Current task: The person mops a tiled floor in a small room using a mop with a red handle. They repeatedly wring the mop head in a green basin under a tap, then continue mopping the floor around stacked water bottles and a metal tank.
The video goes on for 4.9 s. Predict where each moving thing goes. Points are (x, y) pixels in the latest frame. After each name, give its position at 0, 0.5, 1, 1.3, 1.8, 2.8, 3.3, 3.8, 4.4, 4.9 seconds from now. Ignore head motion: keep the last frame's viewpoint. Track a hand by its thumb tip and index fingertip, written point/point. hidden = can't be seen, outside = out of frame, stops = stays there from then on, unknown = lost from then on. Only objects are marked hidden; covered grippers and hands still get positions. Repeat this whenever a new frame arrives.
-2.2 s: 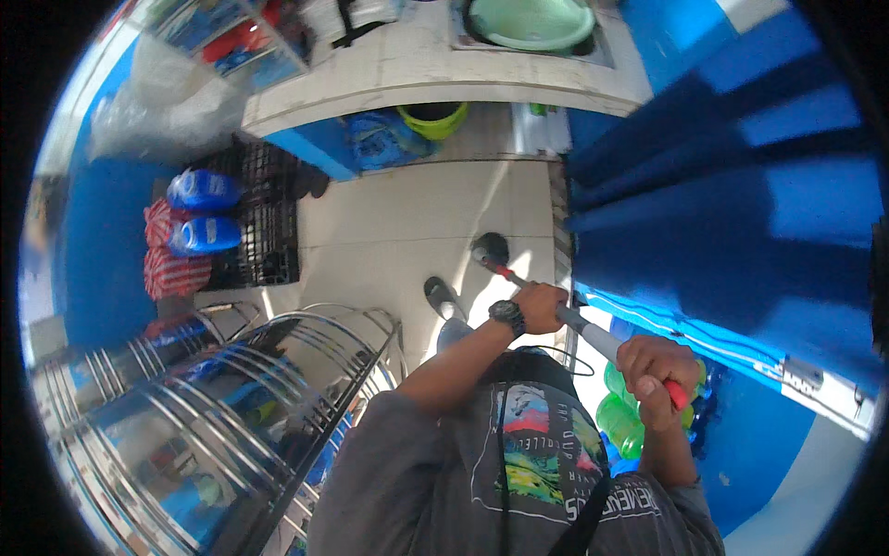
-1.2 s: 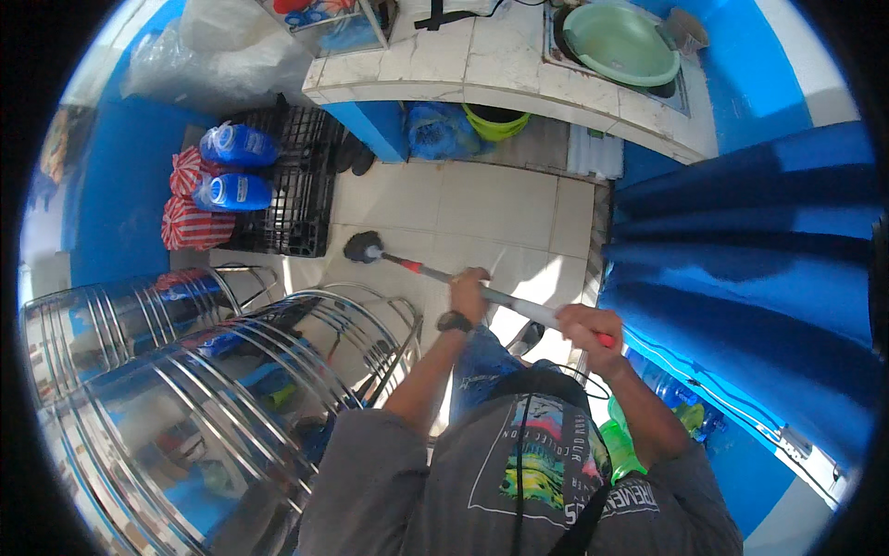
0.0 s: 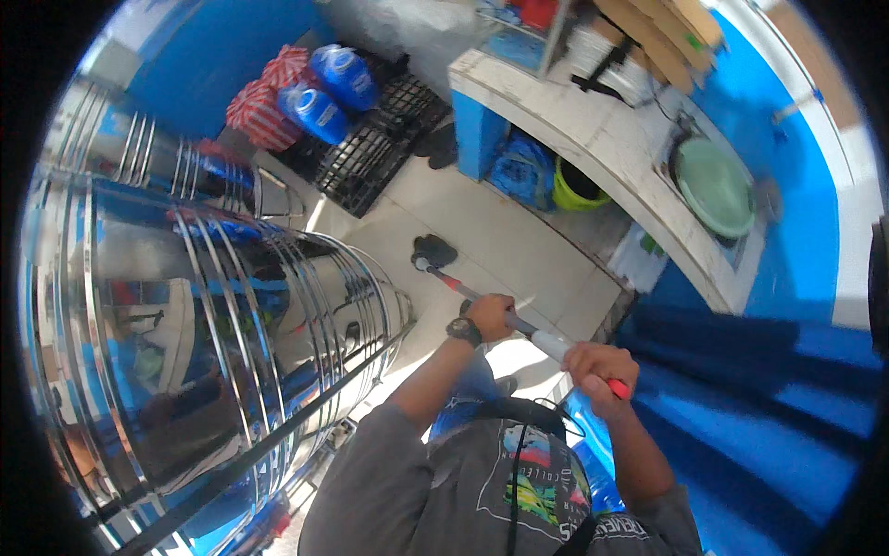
mop with red and gray handle: (479, 300) (366, 228) (397, 245) (502, 265) (595, 290) (424, 402) (531, 277) (553, 185) (794, 132) hidden
left hand: (510, 325)/(507, 315) (391, 246)/(389, 233) (433, 259)/(421, 254) (556, 276)/(544, 276) (624, 292)/(622, 278) (447, 360)/(445, 365) (554, 249)/(548, 255) (575, 166)/(565, 193) (805, 199)/(760, 88) (825, 176)/(809, 153)
right hand: (583, 381)/(593, 387) (428, 256)/(429, 257) (478, 280)/(472, 277) (648, 291)/(642, 305) (743, 274)/(730, 288) (490, 383)/(497, 383) (641, 215)/(648, 223) (614, 242)/(598, 211) (780, 174)/(777, 149) unknown

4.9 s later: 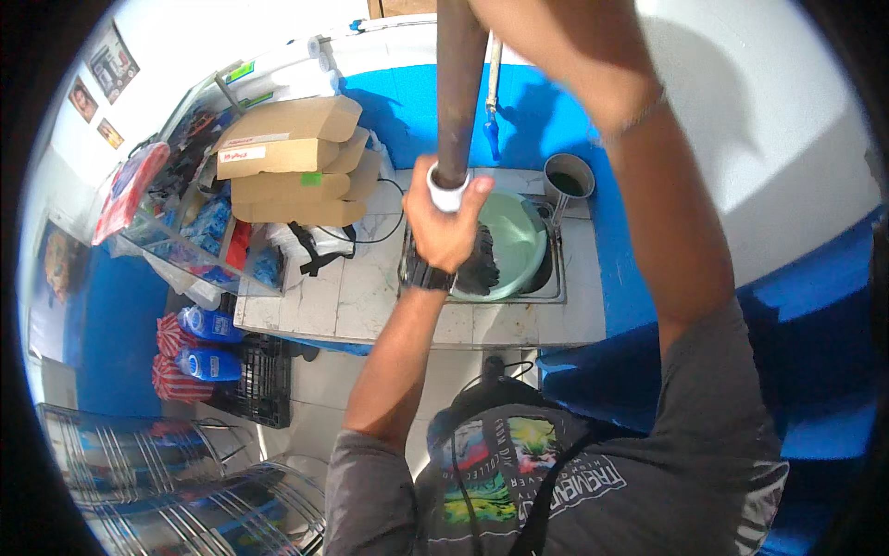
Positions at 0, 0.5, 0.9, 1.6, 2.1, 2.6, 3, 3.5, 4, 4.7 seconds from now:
mop with red and gray handle: (458, 69) (498, 42) (520, 40) (535, 85) (539, 79) (560, 94) (558, 81) (592, 57) (609, 75) (568, 99)
left hand: (489, 178)/(455, 172) (522, 113)/(512, 107) (552, 119)/(515, 87) (555, 122)/(541, 109) (559, 131)/(551, 129) (567, 145)/(555, 133) (562, 150)/(548, 140) (571, 152)/(568, 146) (578, 163)/(575, 156) (560, 158)/(543, 153)
right hand: outside outside outside (495, 43)/(530, 28) (512, 63)/(540, 37) (508, 51)/(533, 72) (517, 52)/(529, 77) (535, 46)/(562, 68) (555, 71)/(573, 82) (516, 71)/(531, 94)

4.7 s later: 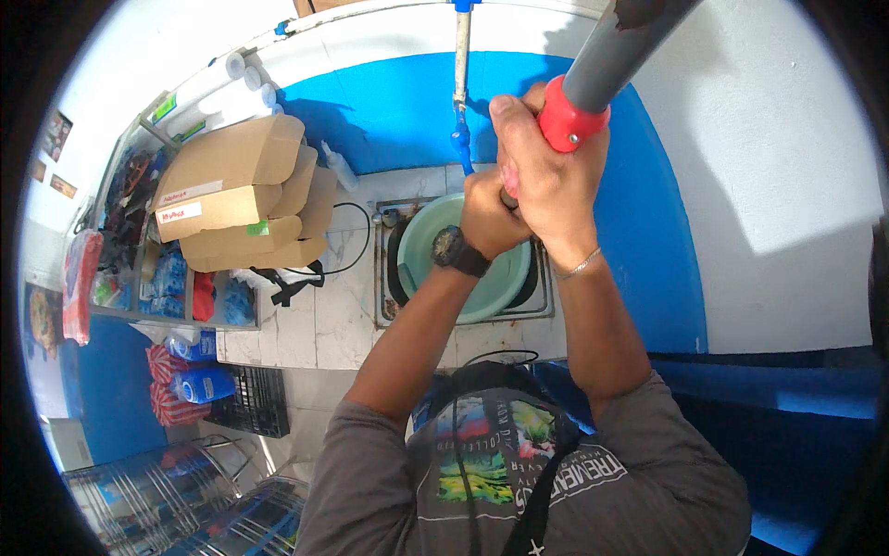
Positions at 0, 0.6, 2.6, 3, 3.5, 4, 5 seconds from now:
mop with red and gray handle: (564, 125) (535, 65) (393, 546) (384, 512) (386, 499) (361, 482) outside
left hand: (548, 190)/(527, 185) (548, 163)/(524, 151) (348, 524)/(341, 490) (393, 489)/(380, 492) (395, 452)/(385, 454) (370, 432)/(375, 440) (397, 548)/(390, 551)
right hand: (490, 102)/(514, 140) (480, 56)/(492, 98) unknown

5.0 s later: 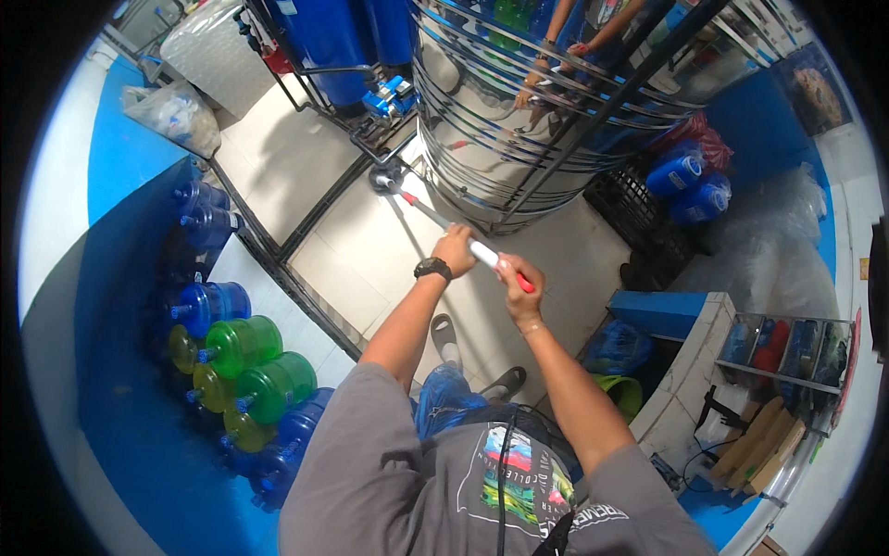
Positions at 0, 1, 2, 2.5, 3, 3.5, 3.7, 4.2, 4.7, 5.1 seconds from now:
mop with red and gray handle: (439, 221) (455, 249) (559, 366) (422, 292) (367, 298) (544, 379) (545, 393) (392, 372) (484, 396) (548, 433)
left hand: (472, 257)/(473, 242) (501, 282)/(506, 272) (588, 385)/(590, 375) (469, 303)/(464, 301) (406, 298)/(398, 294) (576, 381)/(576, 372) (573, 398)/(576, 388) (428, 364)/(417, 367) (528, 406)/(523, 399) (563, 447)/(568, 440)
right hand: (505, 271)/(501, 277) (567, 308)/(559, 308) (675, 437)/(668, 445) (535, 334)/(531, 338) (450, 330)/(452, 334) (670, 429)/(667, 436) (665, 452)/(663, 453) (475, 434)/(479, 436) (602, 477)/(595, 480) (630, 532)/(627, 534)

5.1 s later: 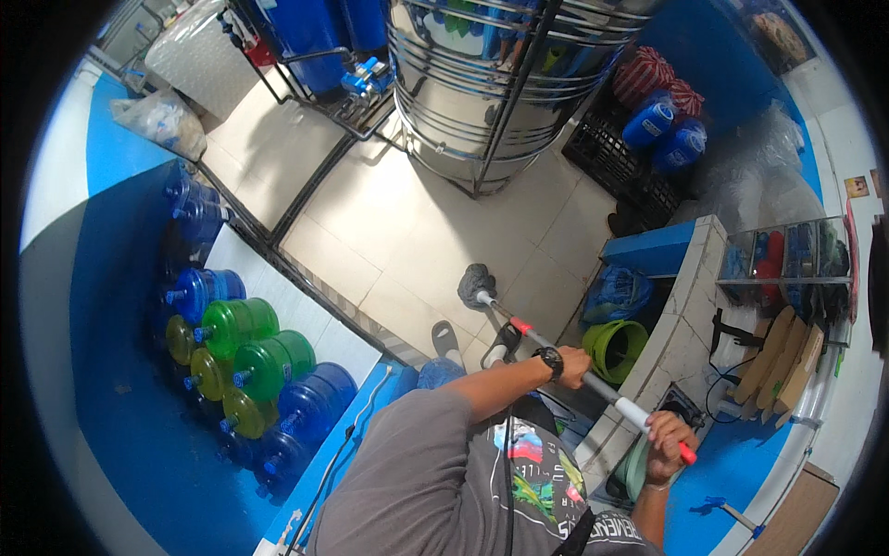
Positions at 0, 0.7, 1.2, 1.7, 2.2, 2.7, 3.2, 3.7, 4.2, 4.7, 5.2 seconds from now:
mop with red and gray handle: (556, 353) (475, 243) (614, 349) (588, 364) (484, 352) (558, 285) (764, 334) (797, 472) (778, 539) (767, 547) (757, 534)
left hand: (575, 379)/(579, 372) (478, 278)/(482, 250) (613, 377)/(622, 366) (594, 378)/(587, 374) (490, 355)/(479, 352) (575, 290)/(564, 290) (844, 378)/(850, 337) (710, 430)/(723, 401) (752, 528)/(750, 511) (730, 539)/(732, 529) (727, 534)/(730, 524)
right hand: (670, 438)/(665, 446) (533, 321)/(529, 319) (709, 422)/(701, 435) (696, 418)/(691, 427) (582, 394)/(580, 400) (625, 370)/(632, 349) (696, 312)/(686, 323) unknown

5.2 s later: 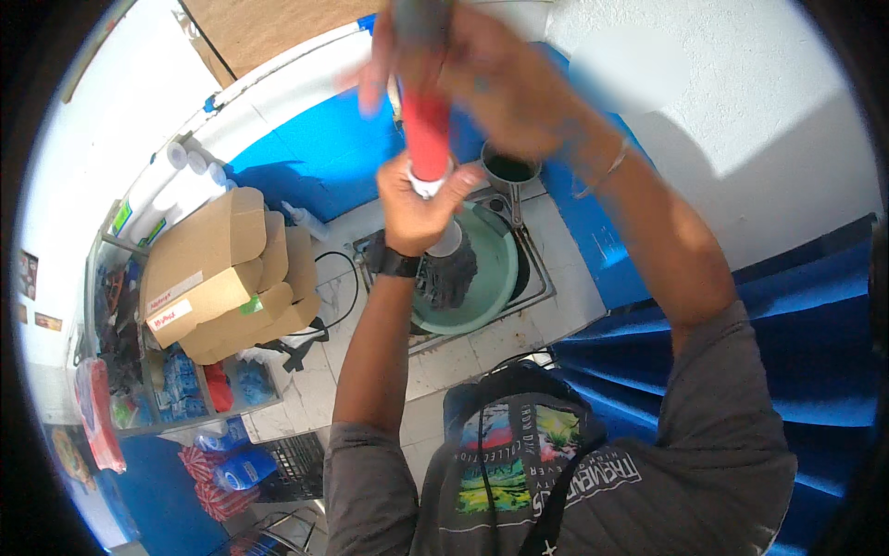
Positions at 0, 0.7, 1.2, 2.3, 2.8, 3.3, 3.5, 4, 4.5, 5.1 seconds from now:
mop with red and gray handle: (426, 118) (437, 131) (476, 130) (498, 128) (495, 105) (513, 76) (514, 117) (516, 50) (478, 135) (477, 105)
left hand: (479, 179)/(454, 182) (476, 174)/(464, 154) (499, 182)/(493, 158) (506, 183)/(492, 177) (511, 183)/(494, 175) (515, 199)/(512, 191) (516, 189)/(497, 179) (523, 179)/(514, 176) (505, 194)/(490, 185) (506, 176)/(484, 167)
right hand: (372, 61)/(370, 66) (401, 130)/(410, 109) (435, 133)/(437, 121) (438, 100)/(460, 120) (429, 96)/(454, 109) (465, 104)/(499, 122) (437, 95)/(465, 118) (448, 114)/(503, 118) (423, 137)/(442, 153) (430, 118)/(451, 144)

